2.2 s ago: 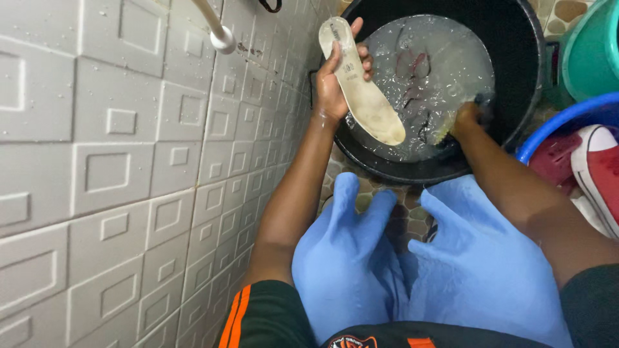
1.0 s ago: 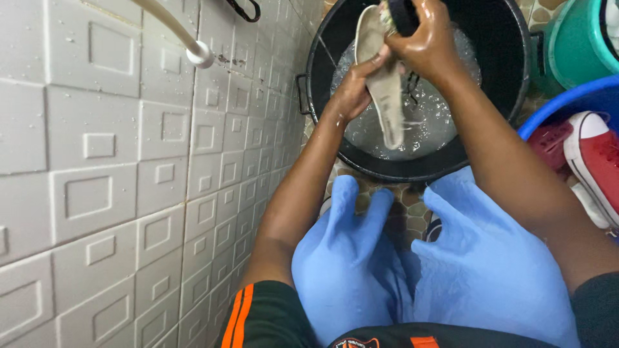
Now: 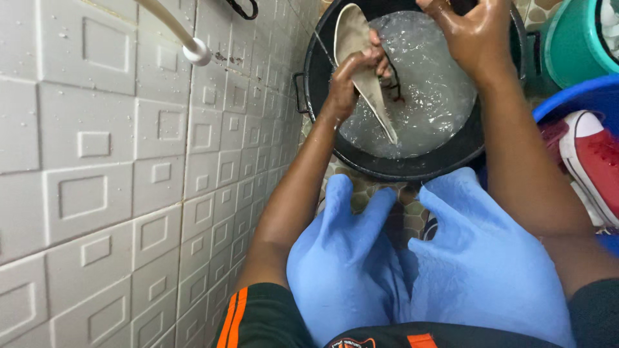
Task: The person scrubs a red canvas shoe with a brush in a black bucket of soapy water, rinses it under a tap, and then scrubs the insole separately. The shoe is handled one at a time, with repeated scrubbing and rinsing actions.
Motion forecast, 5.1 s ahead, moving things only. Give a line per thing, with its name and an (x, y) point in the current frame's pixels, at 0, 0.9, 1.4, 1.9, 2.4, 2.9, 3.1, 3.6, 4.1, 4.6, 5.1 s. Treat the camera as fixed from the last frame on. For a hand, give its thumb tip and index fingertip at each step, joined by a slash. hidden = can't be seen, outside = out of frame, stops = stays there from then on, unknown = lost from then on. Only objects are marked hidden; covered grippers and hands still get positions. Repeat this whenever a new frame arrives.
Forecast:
beige shoe insole: (365, 70) (338, 38) (356, 57) (356, 83) (372, 41) (352, 40) (360, 45) (357, 78) (364, 59) (360, 99) (372, 114)
black scrub brush with yellow bristles: (462, 6) (359, 42) (436, 81) (407, 81) (393, 62) (369, 30) (390, 52) (366, 49) (413, 66) (445, 69) (350, 100)
left hand: (367, 51)/(379, 49) (329, 32)/(356, 5) (321, 34)/(345, 1) (328, 53)/(353, 38) (372, 39)/(392, 17) (364, 46)/(382, 38) (356, 47)/(373, 30) (372, 70)/(377, 58) (345, 48)/(367, 19) (342, 75)/(354, 81) (350, 85)/(359, 83)
right hand: (428, 9)/outside (358, 67)/(373, 17) (427, 81)/(434, 74) (411, 74)/(393, 70) (374, 60)/(385, 36) (358, 53)/outside (372, 66)/(391, 13) (356, 71)/(368, 23) (399, 80)/(416, 44) (450, 58)/(442, 49) (418, 68)/(418, 71)

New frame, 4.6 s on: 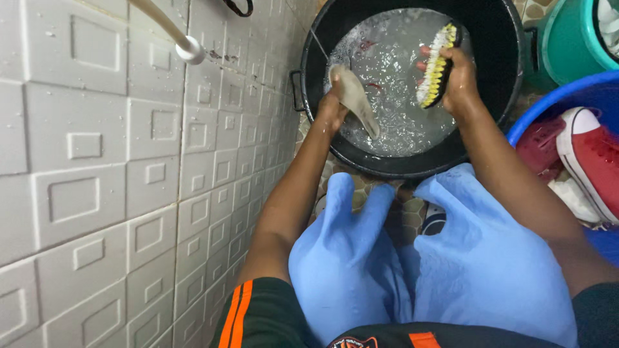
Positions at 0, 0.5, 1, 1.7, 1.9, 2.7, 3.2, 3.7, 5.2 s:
beige shoe insole: (355, 99) (367, 114) (363, 112) (354, 83) (359, 110) (361, 87) (345, 71) (342, 111) (370, 50)
black scrub brush with yellow bristles: (438, 66) (345, 100) (338, 107) (347, 95) (347, 95) (352, 94) (358, 103) (381, 99) (378, 103)
small pale soap bar: hidden hidden hidden hidden hidden hidden (419, 77) (381, 52) hidden
left hand: (336, 75)/(348, 81) (344, 85)/(353, 82) (335, 91)/(345, 90) (356, 104)/(338, 90) (357, 103)/(338, 90) (362, 103)/(340, 87) (347, 89)/(355, 86) (368, 65)/(374, 54) (371, 94)/(386, 94)
right hand: (443, 55)/(435, 46) (412, 66)/(412, 70) (404, 111)/(409, 101) (402, 92)/(397, 82) (422, 82)/(422, 75) (393, 106)/(394, 98) (426, 52)/(415, 57) (372, 56)/(367, 59) (401, 69)/(382, 91)

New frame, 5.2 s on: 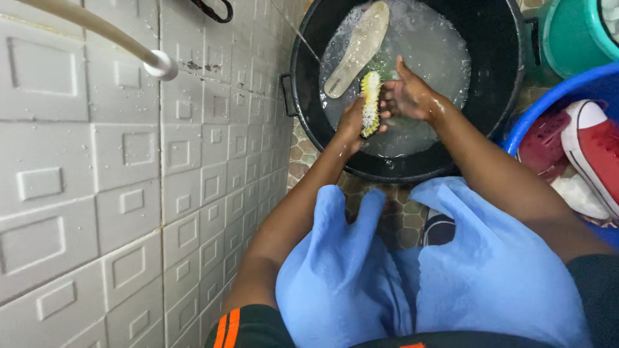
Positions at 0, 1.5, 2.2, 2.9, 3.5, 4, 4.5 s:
beige shoe insole: (360, 48) (358, 59) (339, 50) (324, 69) outside outside outside
black scrub brush with yellow bristles: (370, 104) (386, 37) (429, 74) (387, 147) (285, 17) (380, 39) outside
left hand: (363, 95)/(378, 94) (338, 105)/(336, 96) (324, 38)/(345, 41) (254, 25)/outside outside outside outside
right hand: (393, 67)/(374, 92) (372, 44)/(387, 32) (424, 19)/(425, 19) (387, 144)/(390, 22) (278, 102)/outside (339, 70)/outside (283, 40)/outside

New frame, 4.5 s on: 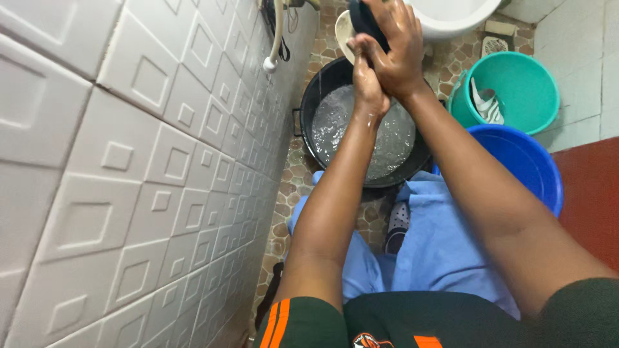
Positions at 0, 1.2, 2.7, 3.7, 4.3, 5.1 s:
beige shoe insole: (345, 35) (352, 43) (350, 36) (368, 83) (410, 69) (373, 55)
black scrub brush with yellow bristles: (368, 25) (368, 33) (373, 35) (423, 89) (355, 47) (385, 25)
left hand: (352, 46)/(378, 34) (360, 52)/(382, 41) (358, 48)/(391, 22) (323, 26)/(347, 2) (333, 42)/(363, 19) (346, 42)/(370, 21)
right hand: (357, 44)/(371, 2) (357, 49)/(364, 5) (365, 56)/(379, 12) (414, 66)/(414, 57) (349, 61)/(360, 17) (380, 34)/outside

